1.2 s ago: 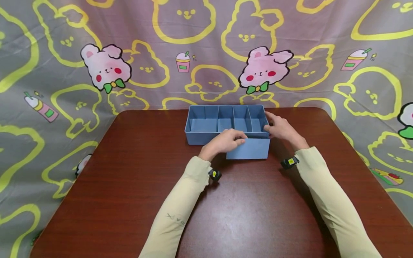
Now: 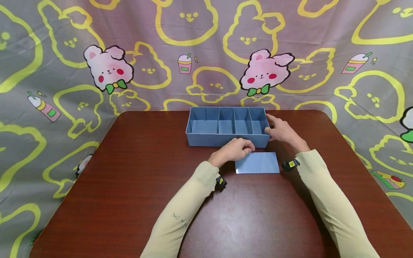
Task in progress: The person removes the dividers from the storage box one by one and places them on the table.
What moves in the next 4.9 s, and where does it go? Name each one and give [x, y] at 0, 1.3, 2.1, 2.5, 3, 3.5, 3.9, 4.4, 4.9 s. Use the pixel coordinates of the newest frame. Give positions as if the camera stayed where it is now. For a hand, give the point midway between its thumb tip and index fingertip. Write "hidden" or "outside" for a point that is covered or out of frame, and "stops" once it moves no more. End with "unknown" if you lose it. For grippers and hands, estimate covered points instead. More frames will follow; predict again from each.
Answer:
left hand: [253, 150] [243, 130] [225, 117] [223, 118] [222, 120] stops

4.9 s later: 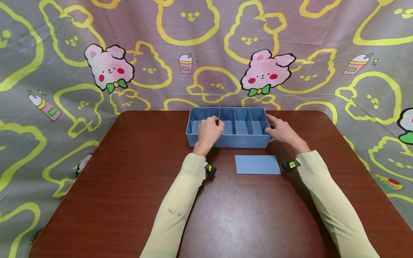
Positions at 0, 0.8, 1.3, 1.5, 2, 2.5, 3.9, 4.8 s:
blue plastic divider: [219, 118] [219, 113] [223, 111] [226, 109] [230, 107] [233, 104] [243, 113] [252, 134]
left hand: [221, 120] [220, 120] [219, 113] [218, 110] [219, 108] [220, 108] [227, 116] [238, 131]

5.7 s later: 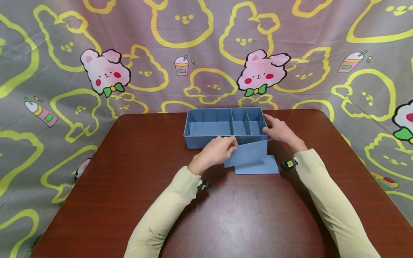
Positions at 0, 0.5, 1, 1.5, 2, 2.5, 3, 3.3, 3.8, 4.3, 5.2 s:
blue plastic divider: [246, 153] [250, 162] [255, 175] [259, 186] [259, 189] stops
left hand: [237, 149] [242, 156] [245, 168] [249, 176] [249, 180] [250, 182] [249, 177] [247, 167] [244, 155] [242, 145] [238, 131]

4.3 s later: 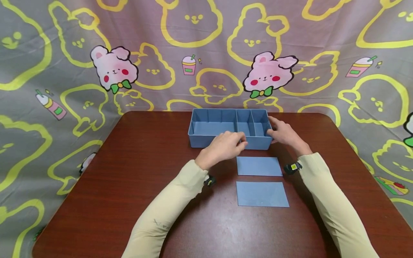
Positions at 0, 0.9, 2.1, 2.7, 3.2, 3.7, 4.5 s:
left hand: [247, 146] [242, 132] [240, 120] [241, 122] [240, 122] [242, 124] [239, 126]

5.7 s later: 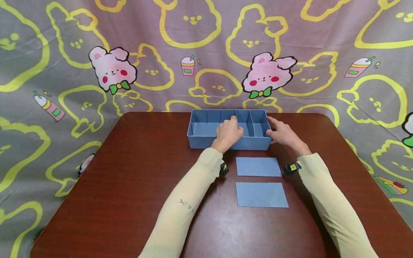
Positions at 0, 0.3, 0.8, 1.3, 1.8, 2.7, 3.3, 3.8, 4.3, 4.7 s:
blue plastic divider: [236, 120] [236, 119] [237, 117] [238, 115] [237, 112] [238, 118] [231, 126] [228, 137] [226, 145] [221, 152]
left hand: [237, 124] [237, 120] [238, 120] [238, 114] [235, 109] [229, 110] [222, 117] [219, 126] [218, 135] [213, 141]

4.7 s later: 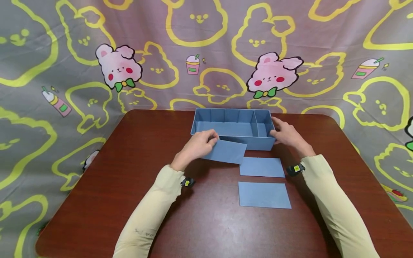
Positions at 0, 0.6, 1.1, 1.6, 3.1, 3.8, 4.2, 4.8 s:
blue plastic divider: [225, 151] [217, 157] [214, 161] [213, 163] [217, 166] stops
left hand: [217, 140] [207, 145] [205, 151] [206, 156] [213, 147] [229, 136] [237, 128] [246, 127]

